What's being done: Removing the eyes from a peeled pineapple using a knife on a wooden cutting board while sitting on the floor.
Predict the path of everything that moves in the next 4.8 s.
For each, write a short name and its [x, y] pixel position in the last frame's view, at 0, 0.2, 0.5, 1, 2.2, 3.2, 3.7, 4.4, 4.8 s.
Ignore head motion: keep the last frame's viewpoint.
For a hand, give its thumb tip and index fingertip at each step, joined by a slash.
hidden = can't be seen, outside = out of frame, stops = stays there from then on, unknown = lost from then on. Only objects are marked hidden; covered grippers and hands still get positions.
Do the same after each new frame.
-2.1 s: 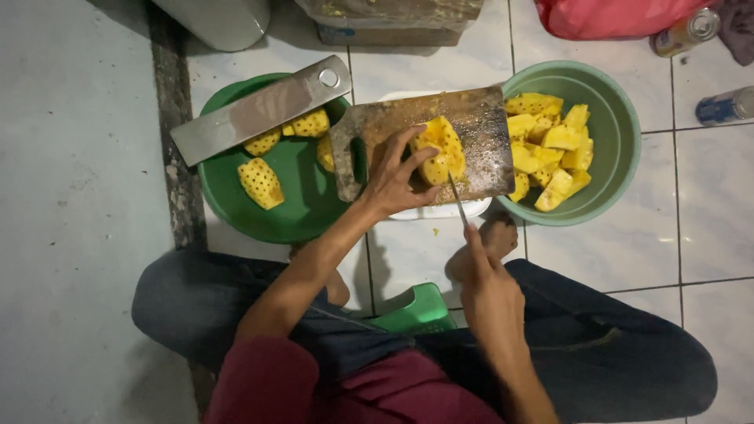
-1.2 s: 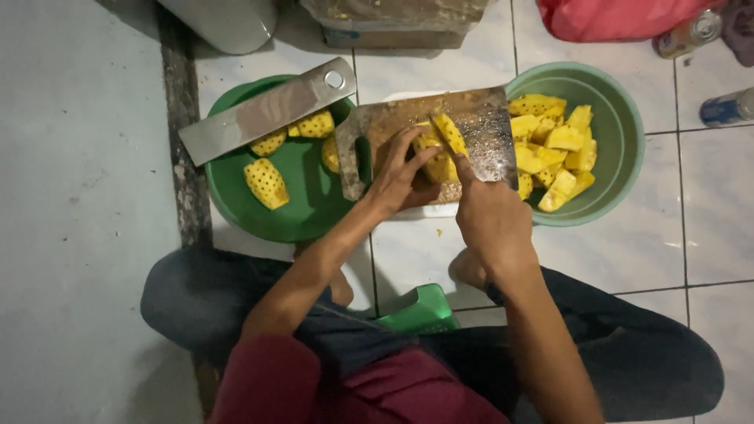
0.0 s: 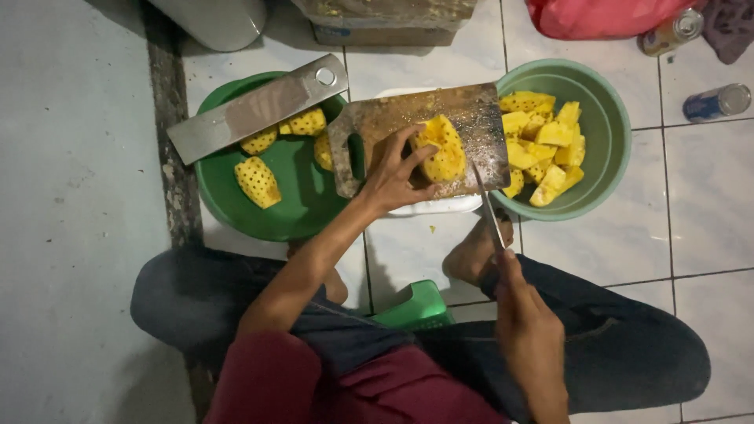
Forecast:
kitchen knife with reddish handle: [494, 224] [474, 221] [474, 215] [471, 209] [450, 162] [446, 166] [453, 207] [464, 210] [457, 207]
left hand: [437, 187]/[436, 150] [439, 183]/[438, 148] [438, 184]/[438, 148] [437, 183]/[436, 147] [440, 179]/[437, 145] [431, 178]/[435, 138] [437, 181]/[438, 139] [440, 184]/[439, 137] [440, 182]/[443, 133]
right hand: [504, 294]/[506, 250] [489, 284]/[485, 238] [486, 276]/[486, 231] [486, 273]/[485, 223] [464, 210]/[458, 160] [456, 217]/[452, 171] [461, 260]/[459, 220] [468, 283]/[472, 237] [461, 262]/[466, 220]

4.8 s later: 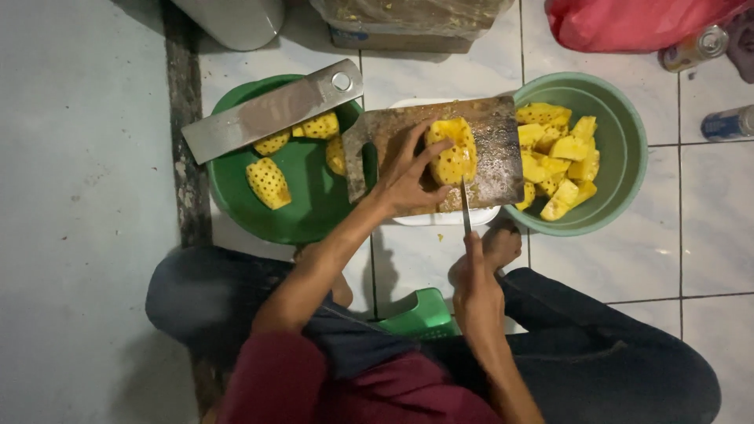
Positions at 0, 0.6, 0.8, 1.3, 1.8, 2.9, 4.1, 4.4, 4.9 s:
kitchen knife with reddish handle: [467, 218] [462, 197] [464, 229] [475, 237] [473, 232] [478, 222] [477, 196] [465, 173] [466, 185]
right hand: [468, 273]/[475, 232] [468, 251]/[469, 202] [465, 298]/[475, 247] [478, 312]/[485, 260] [479, 302]/[481, 250] [498, 289]/[488, 233] [494, 248]/[486, 204] [474, 220]/[469, 180] [470, 225]/[467, 190]

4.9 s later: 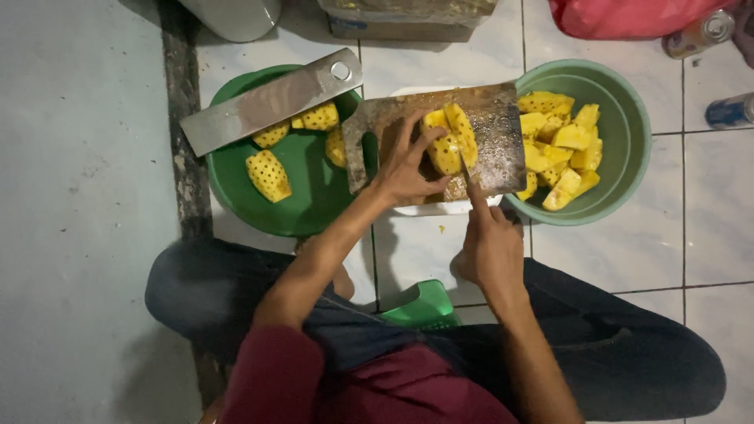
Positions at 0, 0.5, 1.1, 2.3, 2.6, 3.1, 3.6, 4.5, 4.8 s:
kitchen knife with reddish handle: [467, 174] [467, 168] [482, 240] [475, 166] [472, 185] [467, 150] [474, 202] [462, 167] [463, 172]
right hand: [471, 215]/[467, 179] [473, 221]/[471, 176] [490, 299]/[492, 259] [476, 218]/[485, 181] [472, 241]/[484, 202] [468, 206]/[479, 167] [483, 265]/[485, 222] [466, 205]/[475, 200] [472, 210]/[479, 202]

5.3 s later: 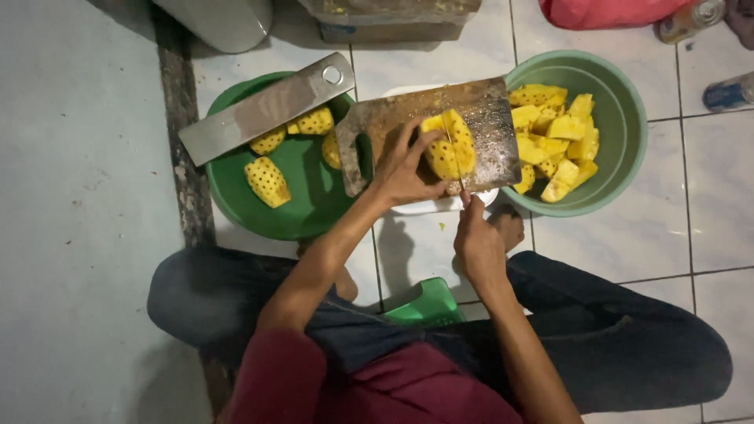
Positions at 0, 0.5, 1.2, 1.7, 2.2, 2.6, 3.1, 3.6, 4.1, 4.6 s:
kitchen knife with reddish handle: [458, 173] [462, 171] [466, 164] [468, 178] [481, 189] [478, 207] [463, 166] [460, 167] [461, 166] [473, 168]
left hand: [445, 186]/[442, 135] [447, 182]/[443, 131] [446, 184]/[443, 133] [445, 182]/[441, 133] [445, 182]/[440, 129] [446, 182]/[440, 130] [446, 185]/[442, 132] [451, 183]/[440, 135] [448, 179]/[443, 136] [460, 177]/[455, 135]
right hand: [463, 213]/[469, 202] [461, 210]/[469, 199] [476, 239]/[479, 178] [477, 252]/[476, 190] [491, 262]/[494, 212] [492, 279]/[492, 231] [473, 221]/[472, 171] [473, 222]/[469, 170] [469, 209]/[469, 175] [477, 206]/[480, 182]

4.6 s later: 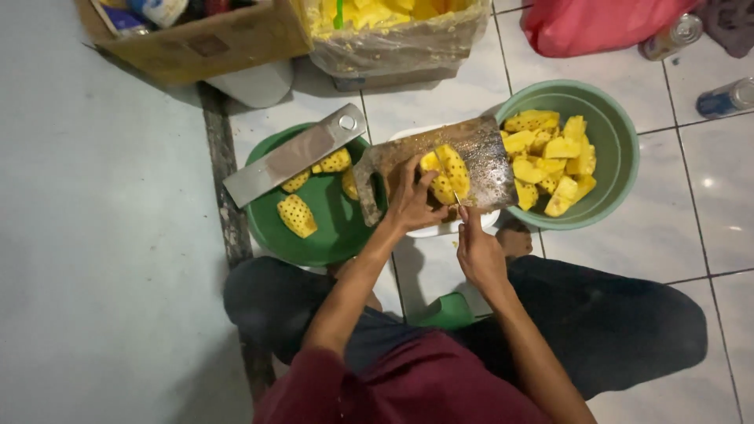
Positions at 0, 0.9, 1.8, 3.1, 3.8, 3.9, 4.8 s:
kitchen knife with reddish handle: [456, 197] [460, 194] [464, 205] [466, 220] stops
right hand: [460, 229]/[463, 209] [462, 221]/[462, 207] [465, 227]/[465, 218] [469, 244]/[469, 238] [467, 238]/[469, 239] [465, 237]/[467, 237] [463, 235]/[462, 231]

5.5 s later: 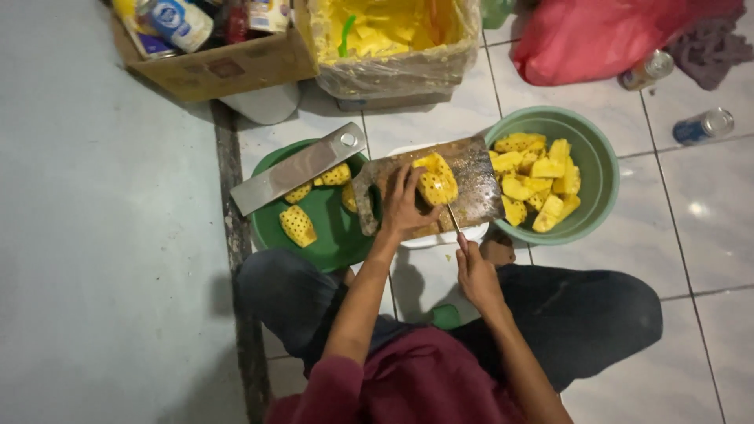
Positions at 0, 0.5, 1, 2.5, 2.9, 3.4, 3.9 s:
kitchen knife with reddish handle: [456, 225] [452, 211] [448, 196] [458, 224] [450, 195] [454, 215] [458, 215]
left hand: [442, 211]/[425, 169] [439, 209]/[426, 168] [438, 212]/[429, 179] [442, 202]/[430, 162] [439, 211]/[435, 173] [447, 229]/[434, 195] [444, 202]/[434, 169]
right hand: [458, 252]/[458, 245] [452, 235]/[452, 226] [456, 228]/[458, 224] [460, 254]/[462, 240] [455, 224]/[460, 223] [457, 244]/[462, 240] [462, 245]/[465, 241]

